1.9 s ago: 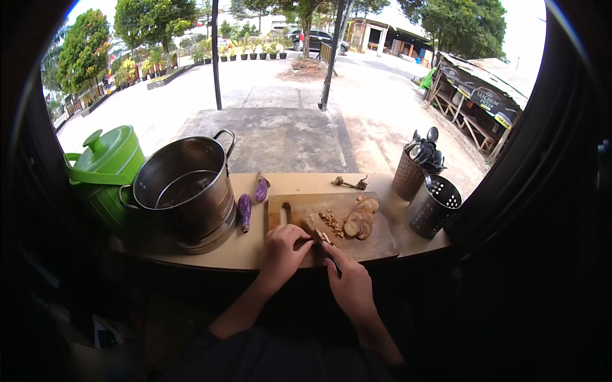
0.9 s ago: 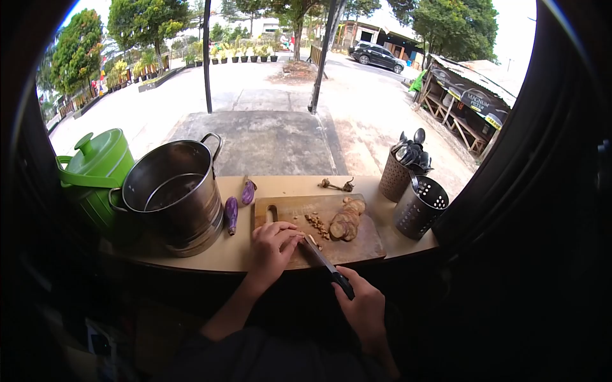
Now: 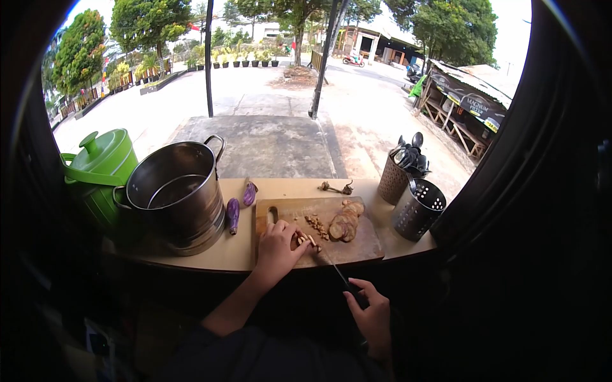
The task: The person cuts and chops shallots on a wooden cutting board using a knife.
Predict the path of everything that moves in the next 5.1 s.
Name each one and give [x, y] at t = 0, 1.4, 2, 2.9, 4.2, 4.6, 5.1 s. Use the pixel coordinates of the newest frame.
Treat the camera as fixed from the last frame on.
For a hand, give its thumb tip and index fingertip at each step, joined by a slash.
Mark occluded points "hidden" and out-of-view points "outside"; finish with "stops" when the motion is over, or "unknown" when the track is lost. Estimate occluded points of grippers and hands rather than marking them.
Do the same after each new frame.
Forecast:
black-handled kitchen knife: [339, 274] [307, 259] [315, 264] [303, 247] [304, 256] [296, 251] [304, 247]
small shallot piece: [299, 239] [291, 247] stops
left hand: [307, 243]/[298, 236] [295, 251]/[290, 245] [296, 253]/[291, 245] [294, 252]/[290, 245] [293, 253]/[287, 246] stops
right hand: [345, 293]/[352, 279] [315, 275]/[313, 260] [319, 274]/[320, 260] [307, 261]/[307, 247] [309, 268]/[309, 253] [302, 264]/[301, 250] [311, 264]/[311, 250]

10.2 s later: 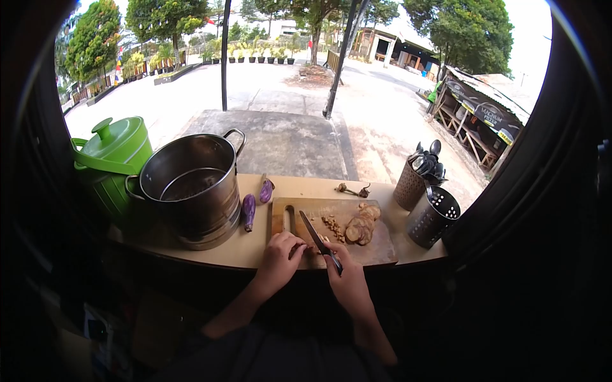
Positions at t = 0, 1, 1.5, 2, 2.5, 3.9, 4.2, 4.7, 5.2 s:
black-handled kitchen knife: [320, 244] [335, 257] [335, 262] [370, 267] [367, 268] [337, 262] [336, 261] [338, 259] [333, 265]
bunch of pale shallot strips: [325, 240] [325, 240] [325, 240] [326, 240] [327, 240] [315, 242] stops
left hand: [302, 247]/[302, 245] [312, 252]/[323, 239] [306, 245]/[313, 236] [319, 240]/[325, 235] [329, 245]/[326, 235] [317, 249]/[313, 239] stops
right hand: [324, 258]/[325, 245] [337, 270]/[351, 263] [343, 274]/[357, 267] [375, 282]/[389, 273] [374, 285]/[386, 275] [341, 274]/[350, 265] [341, 274]/[349, 265] [341, 273]/[345, 260] [337, 278]/[340, 264]

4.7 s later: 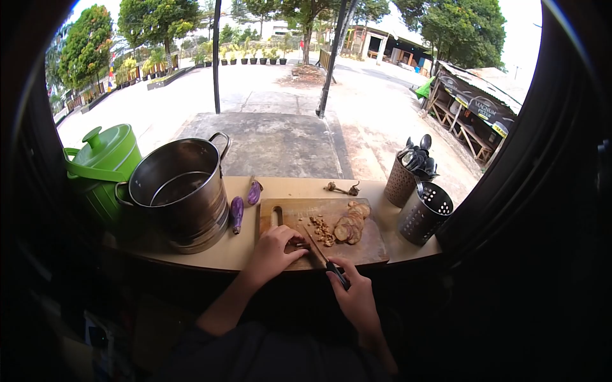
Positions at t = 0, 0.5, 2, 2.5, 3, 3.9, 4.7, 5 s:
black-handled kitchen knife: [326, 260] [321, 266] [315, 259] [310, 250] [309, 247] stops
right hand: [329, 274]/[333, 260] [325, 279]/[328, 265] [321, 273]/[322, 259] [316, 266]/[317, 251] [316, 263]/[317, 252] [313, 263]/[315, 252] stops

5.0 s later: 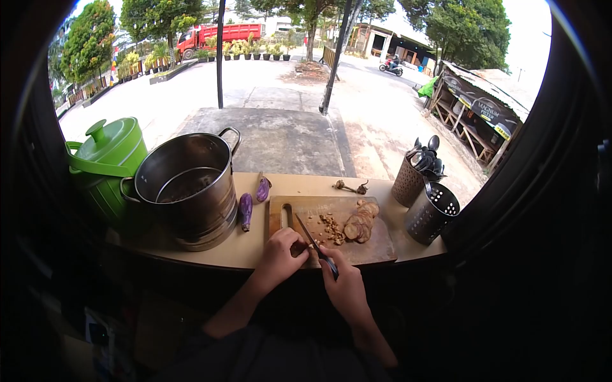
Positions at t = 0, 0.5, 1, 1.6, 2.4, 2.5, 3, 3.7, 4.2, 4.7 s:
black-handled kitchen knife: [317, 246] [316, 252] [335, 253] [340, 252] [334, 263] [325, 268] [346, 250] [331, 262] [323, 248] [323, 246]
left hand: [307, 250]/[299, 245] [305, 250]/[298, 246] [309, 242]/[312, 237] [321, 230]/[326, 222] [338, 232]/[331, 226] [332, 230]/[326, 223] [317, 247]/[313, 241] stops
right hand: [323, 262]/[324, 249] [321, 266]/[324, 254] [338, 263]/[352, 251] [343, 265]/[357, 255] [337, 278]/[348, 268] [331, 281]/[340, 270] [348, 260]/[354, 250] [335, 275]/[334, 258] [329, 263]/[328, 249] [329, 259]/[330, 247]

